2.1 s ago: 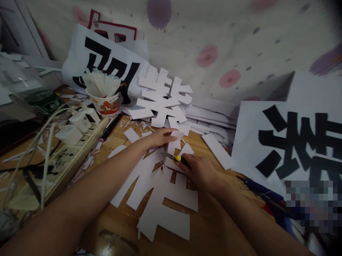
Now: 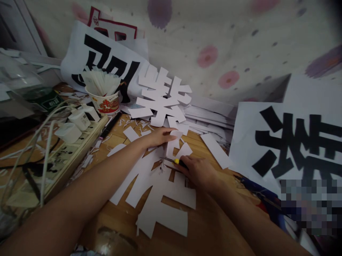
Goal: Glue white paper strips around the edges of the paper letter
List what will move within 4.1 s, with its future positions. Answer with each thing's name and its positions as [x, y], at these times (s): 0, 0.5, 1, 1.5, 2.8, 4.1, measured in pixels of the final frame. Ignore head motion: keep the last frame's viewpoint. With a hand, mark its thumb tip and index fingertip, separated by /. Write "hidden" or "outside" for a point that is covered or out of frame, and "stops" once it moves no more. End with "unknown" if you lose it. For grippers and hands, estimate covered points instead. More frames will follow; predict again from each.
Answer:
yellow and black utility knife: [181, 164] [182, 163] [181, 164] [184, 163] [181, 166] [195, 178]
right hand: [176, 164]/[182, 166] [177, 164]/[183, 166] [177, 165]/[184, 166] [180, 163]/[186, 166] [176, 166]/[183, 167] [187, 177]/[190, 178]

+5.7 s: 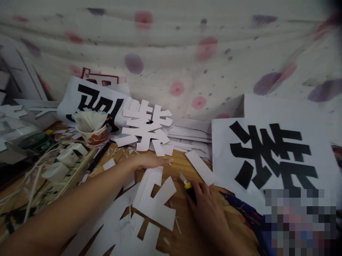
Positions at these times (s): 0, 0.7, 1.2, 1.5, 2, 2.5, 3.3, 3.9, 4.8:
yellow and black utility knife: [191, 193] [191, 195] [207, 227] stops
long white paper strip: [200, 167] [200, 167] [193, 159] [192, 159] [175, 175] [160, 186] [165, 184] [163, 183] [162, 184]
right hand: [190, 192]/[190, 184] [189, 193]/[189, 182] [193, 165]/[195, 156] [197, 166]/[196, 158] [181, 180]/[178, 176] [170, 187]/[165, 184] [182, 187]/[175, 181] [183, 187]/[178, 187] [183, 187]/[178, 188]

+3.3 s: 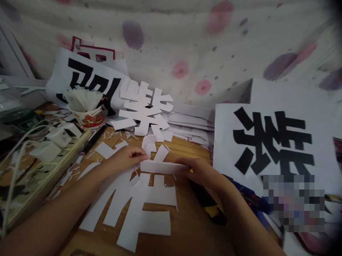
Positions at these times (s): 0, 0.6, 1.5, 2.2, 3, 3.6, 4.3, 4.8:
long white paper strip: [164, 168] [162, 167] [160, 169] [160, 169] [159, 168] [159, 169] [160, 169] [184, 179]
left hand: [149, 157]/[145, 163] [150, 157]/[146, 163] [150, 159]/[146, 162] [151, 160]/[147, 162] [150, 161]/[147, 162] [151, 160]/[146, 162] [150, 159]/[147, 162] [170, 190]/[180, 160]
right hand: [181, 170]/[173, 165] [182, 171]/[177, 171] [182, 171]/[177, 172] [181, 171]/[175, 171] [180, 173]/[176, 172] [177, 174]/[176, 169] [179, 174]/[176, 168] [194, 180]/[186, 173]

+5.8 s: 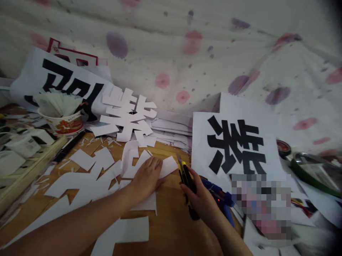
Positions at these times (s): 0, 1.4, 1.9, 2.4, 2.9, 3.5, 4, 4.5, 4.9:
yellow and black utility knife: hidden [179, 179] [178, 180] [180, 181] [182, 185] [185, 190] [184, 192] [184, 187] [174, 196]
long white paper strip: [166, 168] [166, 170] [166, 170] [166, 169] [167, 169] [167, 170] [167, 170] [167, 153] [160, 163]
left hand: [165, 177]/[164, 165] [163, 178]/[165, 170] [164, 177]/[165, 171] [164, 177]/[164, 171] [164, 177]/[164, 172] [163, 177]/[164, 173] [163, 176]/[164, 171] [159, 163]/[164, 155] [149, 171]/[152, 166]

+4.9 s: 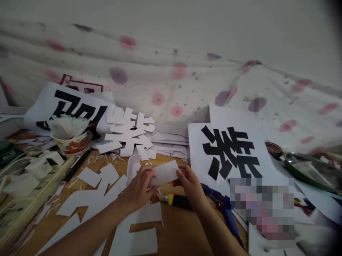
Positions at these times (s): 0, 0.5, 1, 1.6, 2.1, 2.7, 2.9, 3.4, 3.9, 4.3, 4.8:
yellow and black utility knife: [180, 201] [180, 201] [180, 201] [178, 201] [182, 179] [170, 197] [171, 195] [172, 196] [173, 195] [175, 192] [175, 192]
long white paper strip: [163, 174] [160, 177] [157, 180] [156, 181] [152, 181] [151, 184] [152, 184] [153, 185] stops
small white paper offcut: hidden [172, 174] [168, 175] [177, 165] [183, 162] stops
left hand: [154, 182]/[157, 177] [154, 185]/[157, 179] [155, 188]/[159, 168] [151, 190]/[158, 168] [151, 191]/[155, 168] [149, 197]/[158, 172] [146, 198]/[160, 171] [148, 200]/[161, 174] stops
right hand: [176, 168]/[176, 169] [174, 172]/[172, 174] [171, 173]/[171, 184] [173, 186]/[178, 173] [176, 180]/[178, 175] [166, 209]/[162, 194] [166, 206]/[163, 192] [167, 205]/[164, 192] [168, 204]/[165, 191] [170, 200]/[167, 189] [169, 200]/[167, 189]

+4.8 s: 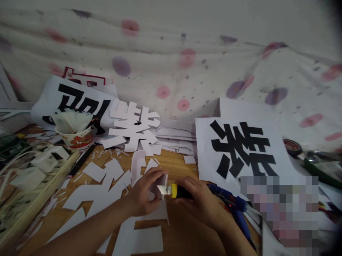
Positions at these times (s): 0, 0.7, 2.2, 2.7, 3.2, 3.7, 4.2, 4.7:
yellow and black utility knife: [182, 191] [183, 190] [181, 192] [178, 199] [179, 194] [184, 189] [179, 197] [183, 190]
long white paper strip: [159, 184] [160, 189] [158, 185] [161, 186] [160, 185] [160, 193] [162, 188] [161, 192]
left hand: [153, 196]/[168, 172] [153, 199]/[169, 175] [163, 196]/[164, 175] [164, 197]/[166, 183] [163, 197]/[166, 182] [161, 198]/[167, 184] stops
right hand: [175, 198]/[173, 187] [177, 196]/[175, 183] [175, 195]/[171, 188] [172, 196]/[169, 193] [176, 192]/[170, 189] [180, 190]/[174, 186] [175, 194]/[170, 190] [179, 189]/[174, 186]

